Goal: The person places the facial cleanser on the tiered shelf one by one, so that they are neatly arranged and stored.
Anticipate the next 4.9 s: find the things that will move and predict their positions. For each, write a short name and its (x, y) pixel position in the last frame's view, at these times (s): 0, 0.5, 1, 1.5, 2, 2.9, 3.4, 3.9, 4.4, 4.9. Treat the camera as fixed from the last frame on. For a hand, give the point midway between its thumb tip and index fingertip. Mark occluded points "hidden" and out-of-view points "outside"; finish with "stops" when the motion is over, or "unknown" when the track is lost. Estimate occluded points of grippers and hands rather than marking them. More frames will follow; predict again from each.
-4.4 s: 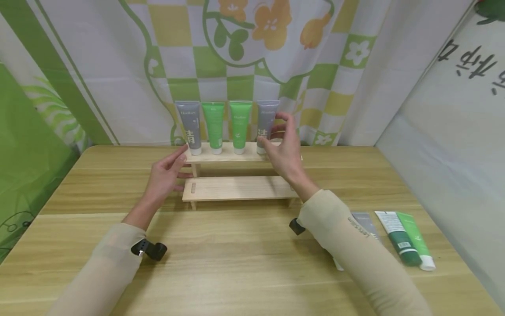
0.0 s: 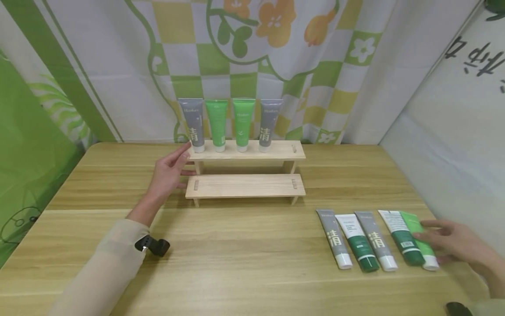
bright green cleanser tube: (420, 239) (420, 239) (422, 238) (420, 225) (383, 191) (311, 131) (295, 122) stops
right hand: (420, 226) (421, 226) (424, 225) (420, 211) (383, 182) (316, 126) (300, 118) (299, 123) (299, 126) (297, 130)

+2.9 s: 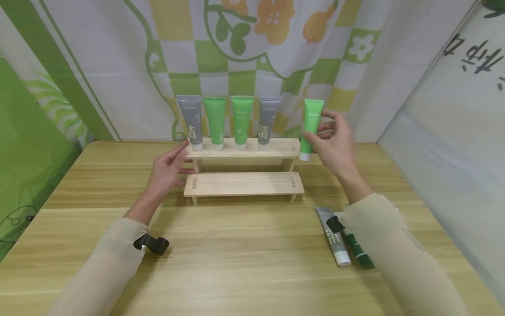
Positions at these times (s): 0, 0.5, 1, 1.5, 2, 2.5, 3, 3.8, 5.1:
bright green cleanser tube: (310, 128) (293, 119) stops
right hand: (315, 124) (299, 116) (298, 121) (297, 123) (296, 128) (303, 132) (334, 152) (395, 204) (404, 229)

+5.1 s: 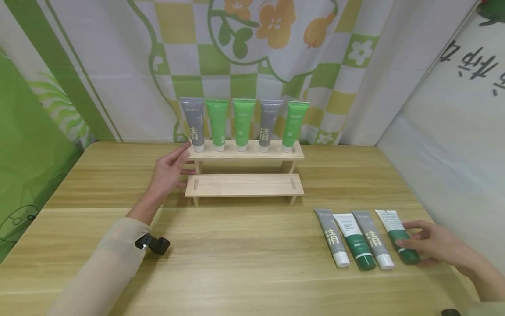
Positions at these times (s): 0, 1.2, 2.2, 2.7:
white and dark green cleanser tube: (398, 235) (399, 232) (354, 183) (301, 171)
right hand: (403, 231) (404, 224) (358, 179) (306, 169)

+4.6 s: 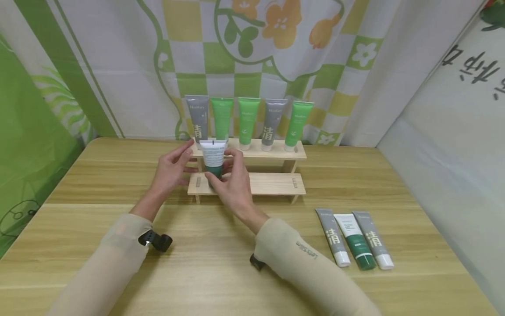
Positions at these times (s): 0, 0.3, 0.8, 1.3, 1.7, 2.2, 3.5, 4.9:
right hand: (220, 163) (218, 163) (217, 165) (218, 168) (222, 169) (252, 175) (387, 223) (374, 231)

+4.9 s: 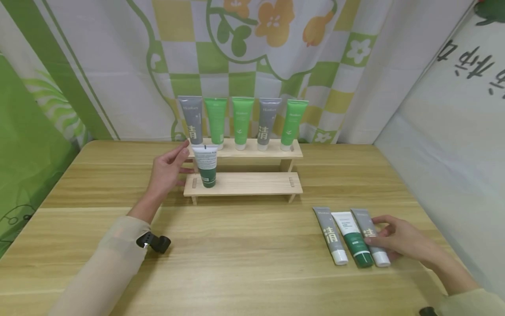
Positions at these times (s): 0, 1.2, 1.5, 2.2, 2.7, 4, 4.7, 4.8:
gray cleanser tube with white cap: (370, 236) (362, 209) (347, 193) (282, 171) (243, 163) (233, 163) stops
right hand: (372, 229) (363, 203) (350, 188) (286, 168) (248, 161) (236, 162) (238, 167) (239, 167)

